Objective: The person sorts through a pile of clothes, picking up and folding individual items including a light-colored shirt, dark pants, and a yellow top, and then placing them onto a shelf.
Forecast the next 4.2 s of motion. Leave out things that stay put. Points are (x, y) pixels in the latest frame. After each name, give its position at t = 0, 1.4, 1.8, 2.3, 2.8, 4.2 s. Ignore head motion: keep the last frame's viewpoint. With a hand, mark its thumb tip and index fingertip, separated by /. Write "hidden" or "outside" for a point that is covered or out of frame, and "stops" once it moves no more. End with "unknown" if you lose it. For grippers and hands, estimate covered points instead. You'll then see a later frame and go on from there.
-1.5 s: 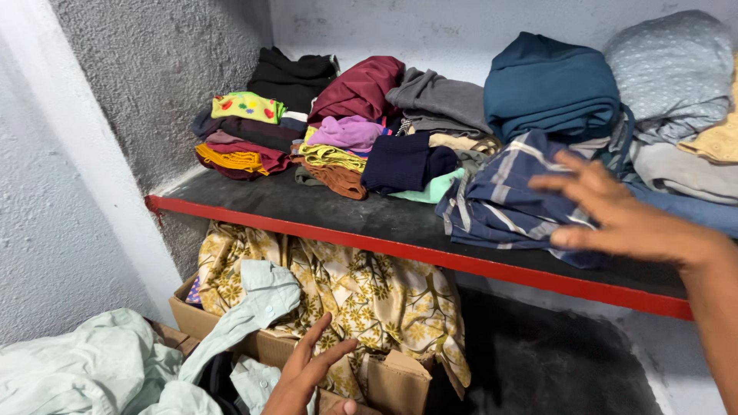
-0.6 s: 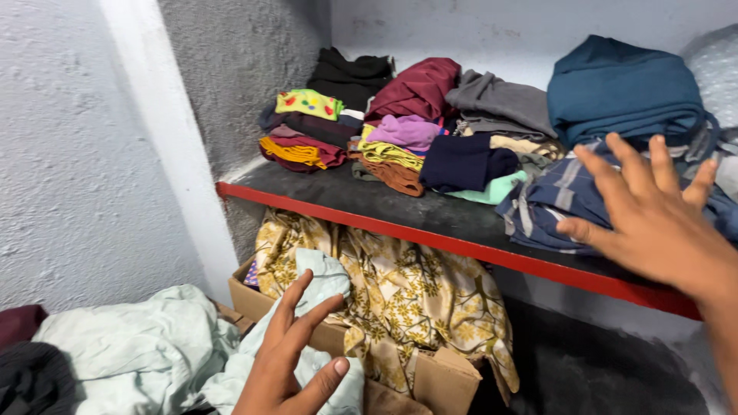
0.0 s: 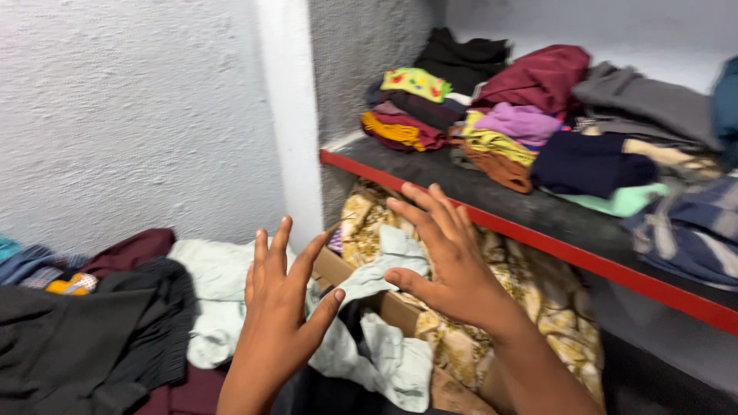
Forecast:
pale mint green shirt: (302, 309) (289, 294) (283, 283) (283, 287) (303, 310) (318, 302)
left hand: (338, 295)/(322, 235) (279, 316)/(257, 305) (260, 278)/(247, 283) (290, 328)/(278, 314) (299, 334)/(290, 311) (283, 311)/(247, 270)
right hand: (384, 278)/(392, 204) (289, 338)/(288, 304) (317, 299)/(334, 262) (302, 330)/(290, 283) (358, 277)/(351, 255) (371, 330)/(343, 306)

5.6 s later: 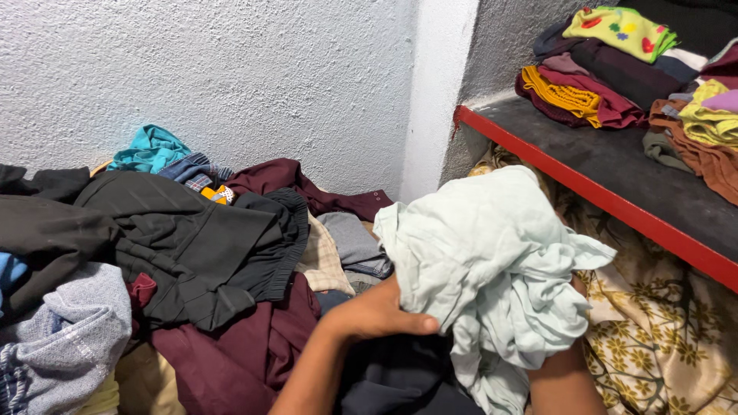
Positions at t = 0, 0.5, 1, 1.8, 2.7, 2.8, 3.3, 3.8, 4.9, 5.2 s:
pale mint green shirt: (490, 265) (514, 260) (530, 257) (453, 227) (381, 288) (377, 299) (393, 301) (367, 309) (361, 329) (350, 302)
left hand: (433, 331)/(432, 251) (448, 328)/(450, 296) (453, 340)/(436, 313) (286, 197)/(311, 162) (328, 239)/(323, 212) (348, 267)/(335, 227) (349, 249)/(334, 222) (346, 262)/(313, 222) (364, 285)/(360, 267) (318, 207)/(335, 201)
right hand: (508, 262)/(524, 200) (528, 260)/(558, 203) (570, 265)/(626, 223) (565, 247)/(618, 216) (458, 307)/(449, 285) (448, 319)/(437, 303) (467, 252)/(453, 260) (415, 332)/(414, 268) (417, 394)/(401, 374) (424, 403)/(402, 381)

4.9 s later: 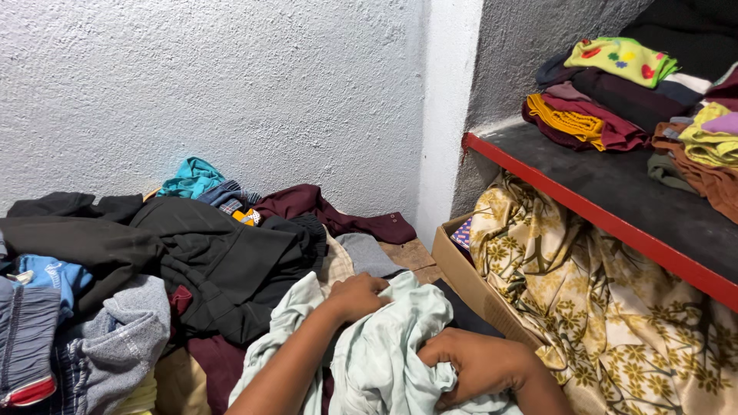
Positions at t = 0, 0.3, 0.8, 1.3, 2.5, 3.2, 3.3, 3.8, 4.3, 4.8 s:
pale mint green shirt: (386, 346) (376, 318) (304, 172) (370, 263) (425, 274) (458, 294) (458, 289) (444, 281) (433, 283) (452, 283)
left hand: (389, 303)/(386, 285) (347, 227)/(363, 221) (145, 64)/(166, 78) (387, 295)/(394, 279) (366, 380)/(363, 330) outside/(371, 333) (342, 405)/(356, 347) (281, 243)/(288, 227) (334, 235)/(333, 236) (313, 239)/(313, 225)
right hand: (441, 412)/(425, 391) outside/(427, 398) (453, 182)/(467, 136) (402, 320)/(415, 233) (616, 343)/(611, 290) (662, 350)/(646, 310) (674, 348)/(655, 309) (676, 351)/(644, 325) (638, 382)/(609, 367) (688, 376)/(642, 341)

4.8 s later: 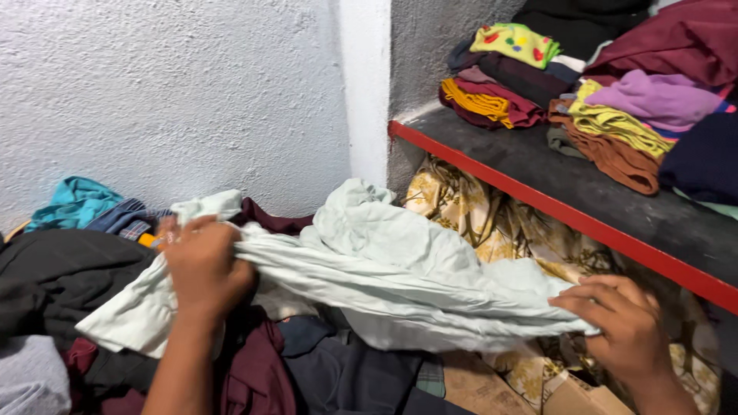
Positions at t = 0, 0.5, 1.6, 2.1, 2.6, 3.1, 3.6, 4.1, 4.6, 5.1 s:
pale mint green shirt: (386, 277) (328, 335) (370, 291) (361, 298) (358, 284) (361, 297) (364, 311) (361, 294) (356, 294) (361, 313)
left hand: (235, 254)/(233, 239) (126, 244)/(110, 269) (367, 227)/(385, 204) (359, 275)/(370, 243) (361, 342)/(366, 304) unknown
right hand: (592, 322)/(555, 299) outside (361, 395)/(355, 378) (362, 399)/(351, 377) (369, 366)/(365, 358) (470, 338)/(425, 302) (442, 384)/(406, 391) (419, 326)/(416, 292) (396, 403)/(348, 360) (424, 409)/(382, 385)

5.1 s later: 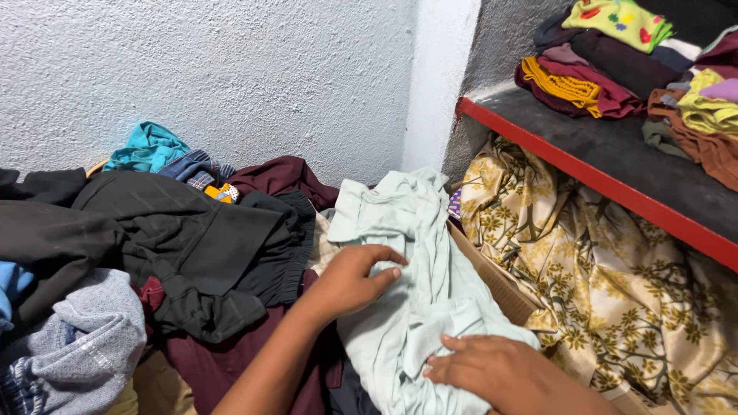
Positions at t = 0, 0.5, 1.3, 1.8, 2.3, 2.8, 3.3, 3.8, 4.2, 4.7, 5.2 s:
pale mint green shirt: (421, 294) (420, 290) (416, 274) (435, 153) (459, 125) (528, 97) (328, 258) (338, 279) (345, 279) (367, 275) (387, 272)
left hand: (398, 283)/(404, 271) (418, 355)/(433, 294) (399, 310)/(404, 300) (348, 223)/(326, 182) (380, 284)/(361, 208) (346, 217)/(325, 170) (247, 191)/(223, 155) (316, 251)/(309, 198) (330, 241)/(298, 177) (316, 214)/(304, 177) (369, 257)/(331, 217)
right hand: (481, 403)/(438, 371) (428, 336)/(430, 341) (436, 367)/(410, 306) (457, 108)/(448, 99) (549, 6)/(498, 12) outside (289, 204)/(284, 199) (325, 225)/(326, 217) (315, 261)/(340, 212) (348, 261)/(364, 222) (394, 264)/(393, 214)

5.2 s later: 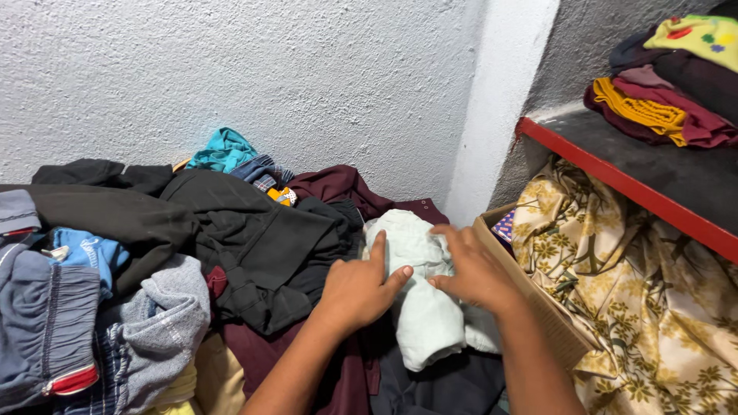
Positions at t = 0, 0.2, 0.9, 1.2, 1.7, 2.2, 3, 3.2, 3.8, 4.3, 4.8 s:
pale mint green shirt: (424, 288) (428, 286) (451, 281) (442, 272) (412, 268) (397, 276) (407, 265) (416, 256) (398, 242) (394, 253) (429, 271)
left hand: (409, 271)/(374, 228) (412, 261)/(376, 221) (410, 264)/(399, 242) (418, 261)/(387, 241) (409, 256)/(386, 227) (402, 259)/(394, 237) (409, 257)/(380, 232) (423, 278)/(375, 228) (404, 258)/(355, 221) (387, 241)/(380, 224) (435, 300)/(410, 233)
right hand: (432, 281)/(434, 230) (441, 268)/(440, 261) (443, 256)/(467, 255) (448, 244)/(443, 244) (431, 245)/(419, 234) (373, 282)/(392, 217) (415, 258)/(411, 234) (418, 249)/(424, 224) (417, 267)/(425, 208) (413, 276)/(413, 221) (448, 218)/(436, 210)

